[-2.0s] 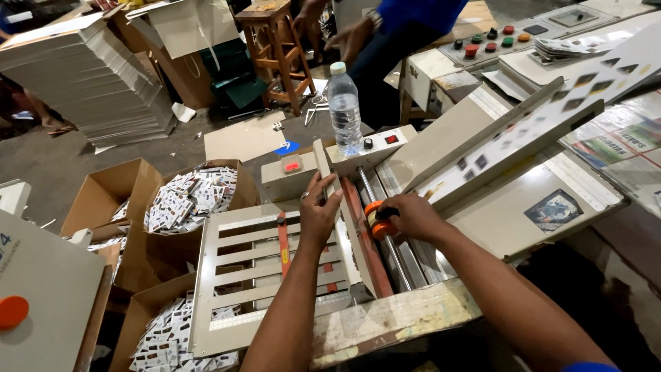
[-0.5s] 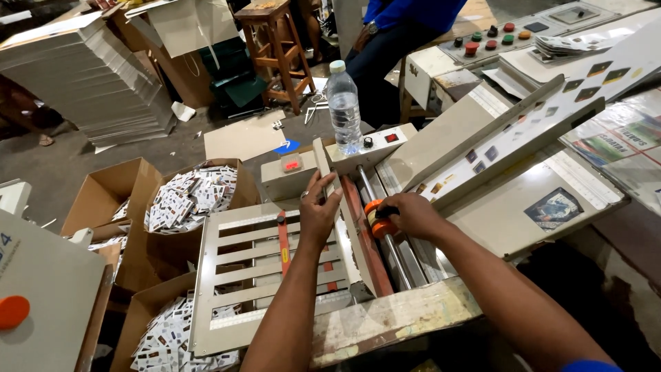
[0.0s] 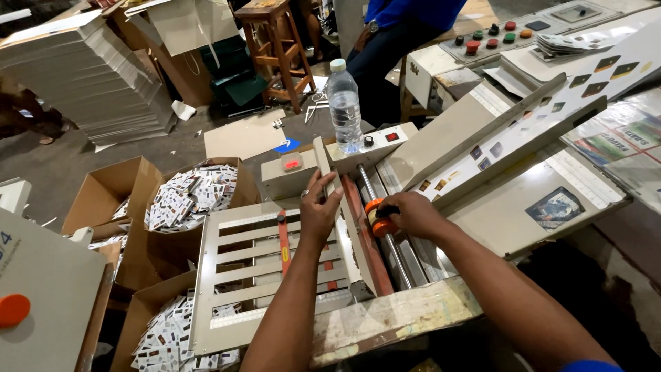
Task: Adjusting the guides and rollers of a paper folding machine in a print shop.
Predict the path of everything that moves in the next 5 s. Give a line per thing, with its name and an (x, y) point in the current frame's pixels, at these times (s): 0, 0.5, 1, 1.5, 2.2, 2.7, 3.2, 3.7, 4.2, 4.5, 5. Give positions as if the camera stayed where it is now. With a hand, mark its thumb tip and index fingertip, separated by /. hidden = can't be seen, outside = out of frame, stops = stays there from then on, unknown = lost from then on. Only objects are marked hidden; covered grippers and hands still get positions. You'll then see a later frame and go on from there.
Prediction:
left hand: (339, 190)/(334, 175) (339, 191)/(334, 175) (339, 190)/(334, 175) (340, 192)/(335, 177) (340, 190)/(335, 175) (339, 190)/(335, 175) (342, 191)/(337, 176) (342, 195)/(335, 178) (342, 197)/(334, 180) (342, 196)/(333, 180) (320, 190)/(307, 178)

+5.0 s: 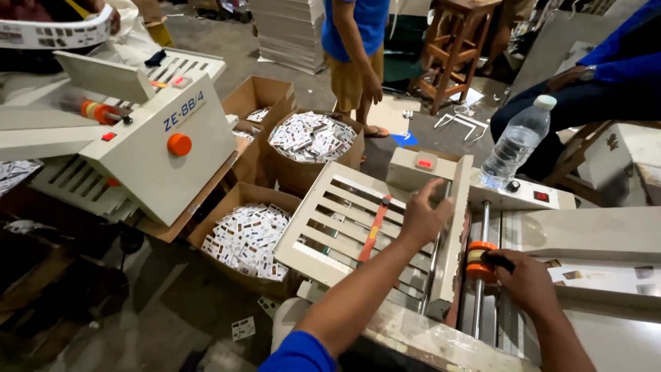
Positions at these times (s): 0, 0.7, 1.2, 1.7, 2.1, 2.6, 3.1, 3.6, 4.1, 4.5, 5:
small black strip: (498, 260) (499, 262) (491, 260) (479, 255) (484, 251) (498, 257) (498, 259) (499, 259) (500, 262) (497, 265) (498, 268)
left hand: (452, 201)/(442, 181) (369, 295)/(364, 279) (385, 311)/(373, 294) (376, 309)/(365, 298) (380, 301)/(377, 291) (409, 312)/(407, 298) (409, 312)/(406, 299) (409, 314)/(405, 301) (408, 314)/(405, 301) (406, 318)/(402, 306) (401, 325)/(398, 309)
right hand: (496, 271)/(492, 255) (497, 270)/(492, 255) (492, 270)/(487, 251) (480, 266)/(478, 253) (479, 263)/(478, 252) (500, 263)/(497, 250) (501, 265)/(497, 253) (499, 265)/(497, 253) (500, 268)/(497, 254) (498, 272)/(495, 260) (499, 276)/(495, 261)

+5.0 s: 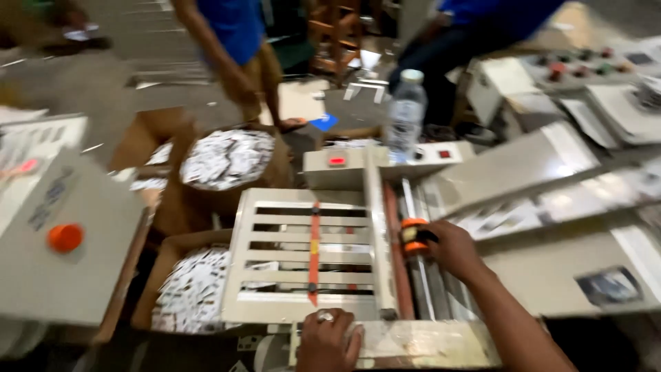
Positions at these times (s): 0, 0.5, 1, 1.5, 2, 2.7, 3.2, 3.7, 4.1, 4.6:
small black strip: (426, 236) (428, 236) (428, 237) (427, 235) (427, 235) (432, 233) (437, 241) stops
left hand: (357, 332)/(350, 317) (359, 332)/(351, 321) (358, 332)/(350, 320) (361, 331)/(353, 319) (362, 332)/(355, 320) (367, 321)/(357, 316) (368, 341)/(359, 330) stops

